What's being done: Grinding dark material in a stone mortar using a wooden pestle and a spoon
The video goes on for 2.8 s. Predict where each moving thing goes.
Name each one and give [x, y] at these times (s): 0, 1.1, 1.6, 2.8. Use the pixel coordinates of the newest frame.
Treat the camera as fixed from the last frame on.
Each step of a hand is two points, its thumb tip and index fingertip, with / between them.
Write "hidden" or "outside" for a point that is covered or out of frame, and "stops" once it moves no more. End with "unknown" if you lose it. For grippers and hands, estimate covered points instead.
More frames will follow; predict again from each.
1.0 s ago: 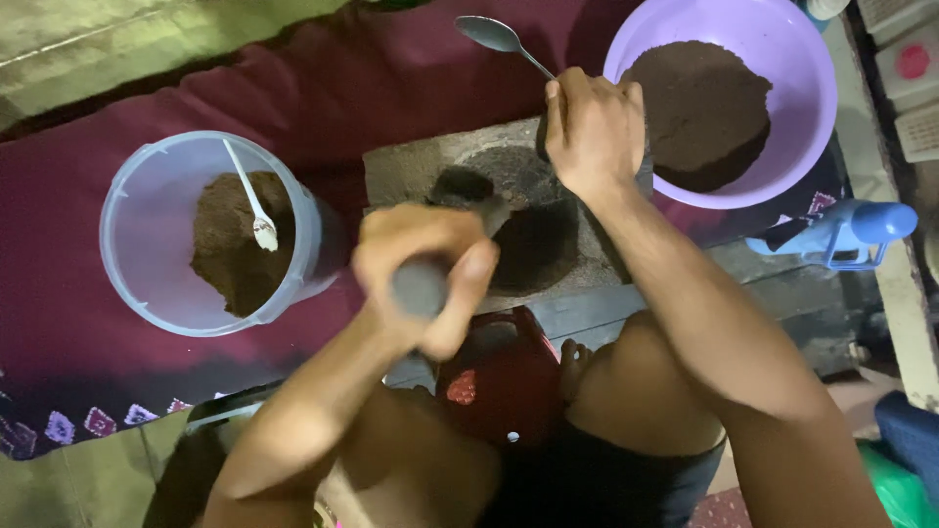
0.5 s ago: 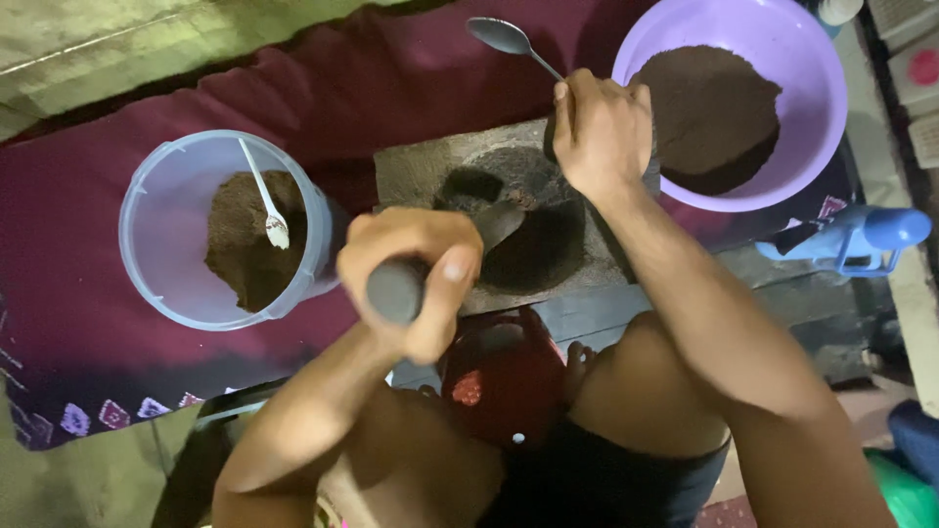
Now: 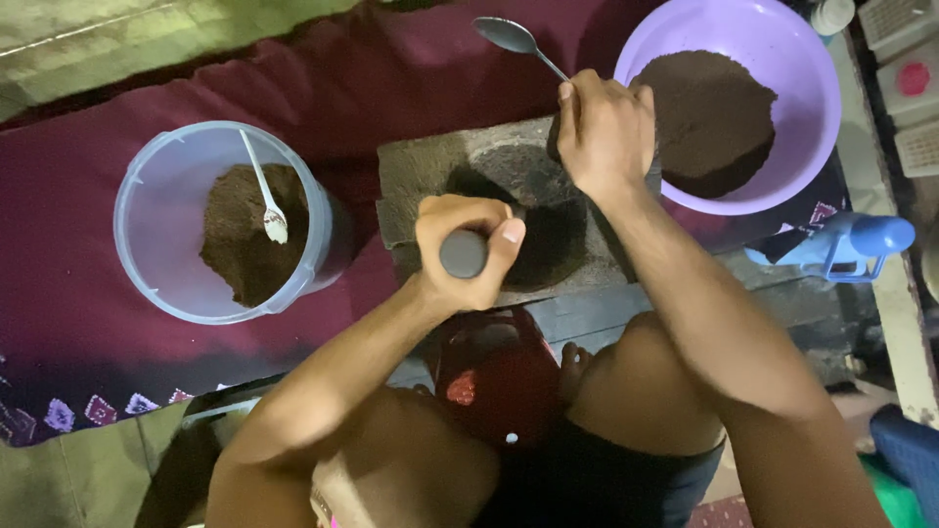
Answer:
wooden pestle: [467, 249] [476, 230] [441, 260] [435, 264]
metal spoon: [533, 50] [532, 49] [532, 50] [566, 45]
left hand: [518, 219]/[488, 257] [529, 206]/[493, 242] [488, 244]/[468, 279] [477, 248]/[448, 283]
right hand: [567, 83]/[571, 102] [567, 80]/[571, 105] [567, 82]/[575, 107] [575, 94]/[589, 111]

